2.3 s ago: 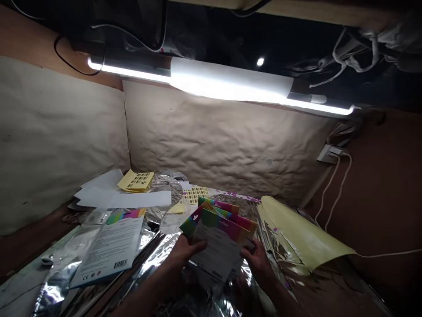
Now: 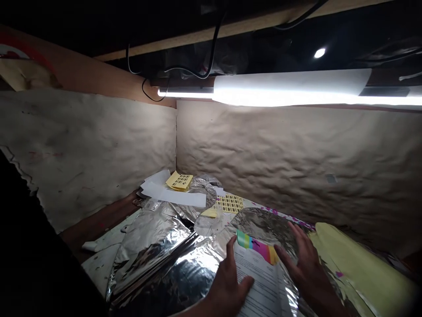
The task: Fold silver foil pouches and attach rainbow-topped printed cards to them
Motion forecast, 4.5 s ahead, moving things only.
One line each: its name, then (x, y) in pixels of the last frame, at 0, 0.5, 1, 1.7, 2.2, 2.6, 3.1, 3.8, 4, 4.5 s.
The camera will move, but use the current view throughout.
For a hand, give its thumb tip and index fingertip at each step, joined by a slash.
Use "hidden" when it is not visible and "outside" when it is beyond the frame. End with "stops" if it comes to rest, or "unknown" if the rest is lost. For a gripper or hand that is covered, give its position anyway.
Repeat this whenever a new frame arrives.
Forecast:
rainbow-topped printed packet: (257, 277) (232, 242) stops
long white label sheet: (177, 197) (175, 195) (173, 199) (186, 207) (186, 210) (185, 211) (172, 208) stops
small white sticker: hidden hidden hidden hidden hidden (207, 173) (198, 186) (208, 205) (210, 207) (203, 199)
left hand: (254, 280)/(237, 235) (200, 197)/(197, 196) (192, 192)/(194, 186) (200, 182)/(201, 173) (200, 182)/(198, 189) (192, 181)/(189, 182) (207, 185)/(207, 179) (221, 199)/(220, 194) (223, 202)/(222, 197) (215, 192)/(213, 189)
right hand: (280, 243)/(287, 224) (202, 197)/(204, 197) (202, 194)/(202, 192) (202, 179)/(200, 177) (203, 179)/(200, 180) (207, 173)/(206, 174) (196, 191)/(197, 178) (362, 269)/(354, 264) (397, 313)/(384, 307) (306, 252)/(301, 253)

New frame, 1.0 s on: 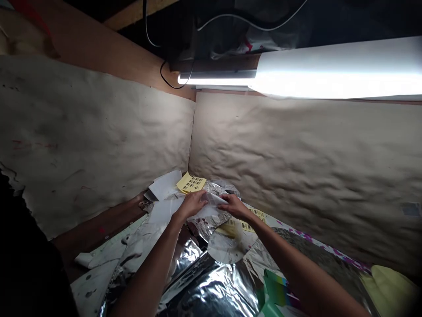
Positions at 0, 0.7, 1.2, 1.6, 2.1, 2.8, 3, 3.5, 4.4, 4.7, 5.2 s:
rainbow-topped printed packet: (280, 301) (280, 301) (280, 301) (280, 301) (280, 301) (280, 301) (280, 301) (280, 301) (280, 301) (280, 301) outside
long white label sheet: (185, 208) (201, 224) (200, 226) (197, 224) (183, 220) stops
narrow white paper band: hidden hidden hidden hidden hidden hidden hidden (249, 205) (239, 201) (269, 199) hidden
small white sticker: hidden hidden hidden (231, 183) (219, 199) (229, 225) (232, 228) (224, 216) hidden hidden hidden
left hand: (207, 201)/(209, 194) (219, 193)/(220, 181) (219, 192)/(216, 200) (209, 189)/(205, 189) (231, 198)/(228, 189) (248, 219)/(243, 209) (252, 225)/(247, 215) (241, 210)/(236, 203) (233, 203)/(231, 197) (242, 211)/(239, 204) outside/(259, 278)
right hand: (219, 205)/(218, 202) (223, 189)/(220, 186) (224, 190)/(221, 190) (232, 182)/(229, 183) (217, 206)/(220, 189) outside outside outside (246, 199)/(250, 197) (299, 191)/(299, 192) unknown

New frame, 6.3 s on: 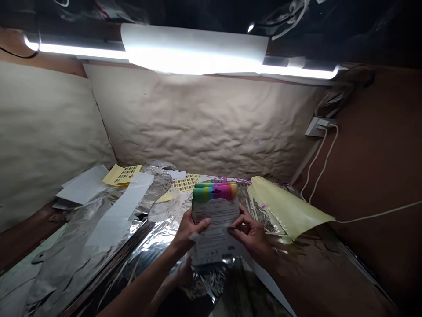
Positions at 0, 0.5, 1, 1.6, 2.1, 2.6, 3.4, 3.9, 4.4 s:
stack of rainbow-topped printed packets: (216, 225) (222, 227) (205, 230) (196, 226) (196, 219) (203, 221) (205, 222) (204, 222) (208, 224)
rainbow-topped printed packet: (216, 228) (223, 235) (206, 227) (199, 224) (198, 219) (203, 225) (205, 230) (203, 229) (208, 232)
narrow white paper band: (264, 277) (276, 280) (214, 224) (233, 206) (190, 210) (203, 218) (206, 219) (205, 217) (207, 221)
small white sticker: (194, 237) (194, 237) (193, 237) (188, 234) (183, 239) (187, 240) (189, 239) (187, 240) (190, 245)
left hand: (211, 220)/(210, 213) (220, 242)/(215, 217) (207, 223)/(201, 211) (198, 216)/(194, 208) (198, 219)/(195, 211) (205, 225)/(206, 217) (209, 228)/(207, 219) (208, 229)/(206, 217) (210, 232)/(209, 219)
right hand: (229, 230)/(236, 233) (230, 252)/(234, 253) (216, 220)/(210, 214) (211, 206)/(208, 196) (215, 212)/(213, 202) (216, 226)/(214, 218) (212, 235)/(211, 229) (216, 233)/(213, 218) (213, 238)/(211, 229)

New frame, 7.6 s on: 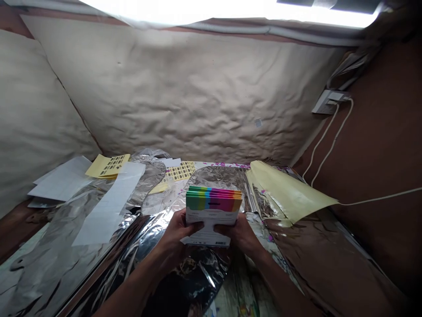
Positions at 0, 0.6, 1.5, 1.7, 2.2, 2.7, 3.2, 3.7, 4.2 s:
stack of rainbow-topped printed packets: (212, 216) (209, 214) (203, 214) (204, 206) (199, 218) (201, 219) (207, 222) (205, 205) (206, 218)
rainbow-topped printed packet: (211, 221) (208, 219) (203, 216) (204, 211) (199, 218) (201, 219) (207, 221) hidden hidden
narrow white paper band: (211, 221) (208, 221) (203, 220) (204, 217) (201, 216) (203, 218) (207, 220) (205, 205) (206, 214)
small white sticker: (186, 240) (184, 239) (187, 233) (188, 236) (209, 220) hidden hidden hidden hidden
left hand: (209, 224)/(207, 215) (204, 221)/(206, 211) (200, 212)/(200, 207) (202, 215)/(201, 211) (198, 212)/(197, 206) (201, 217)/(201, 211) (204, 217)/(202, 211) (199, 215)/(206, 206) (194, 208)/(200, 204)
right hand: (214, 230)/(212, 217) (218, 226)/(214, 216) (220, 216)/(227, 197) (202, 238)/(185, 231) (214, 218)/(213, 219) (212, 215)/(230, 193) (220, 213)/(214, 209) (209, 236)/(205, 215) (224, 213)/(219, 208)

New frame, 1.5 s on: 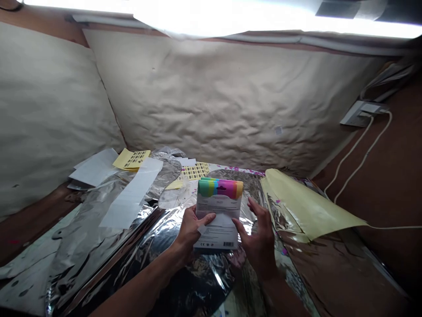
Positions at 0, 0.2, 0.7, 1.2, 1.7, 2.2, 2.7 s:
stack of rainbow-topped printed packets: (218, 214) (219, 207) (215, 217) (216, 218) (222, 223) (221, 205) (221, 218)
narrow white paper band: (218, 220) (219, 217) (216, 215) (218, 218) (223, 221) (221, 205) (222, 215)
small white sticker: (202, 230) (203, 232) (224, 221) hidden hidden hidden hidden
right hand: (236, 218)/(244, 200) (218, 237)/(204, 227) (229, 220)/(228, 221) (227, 216)/(246, 197) (236, 215)/(230, 210) (224, 236)/(221, 215) (239, 216)/(233, 211)

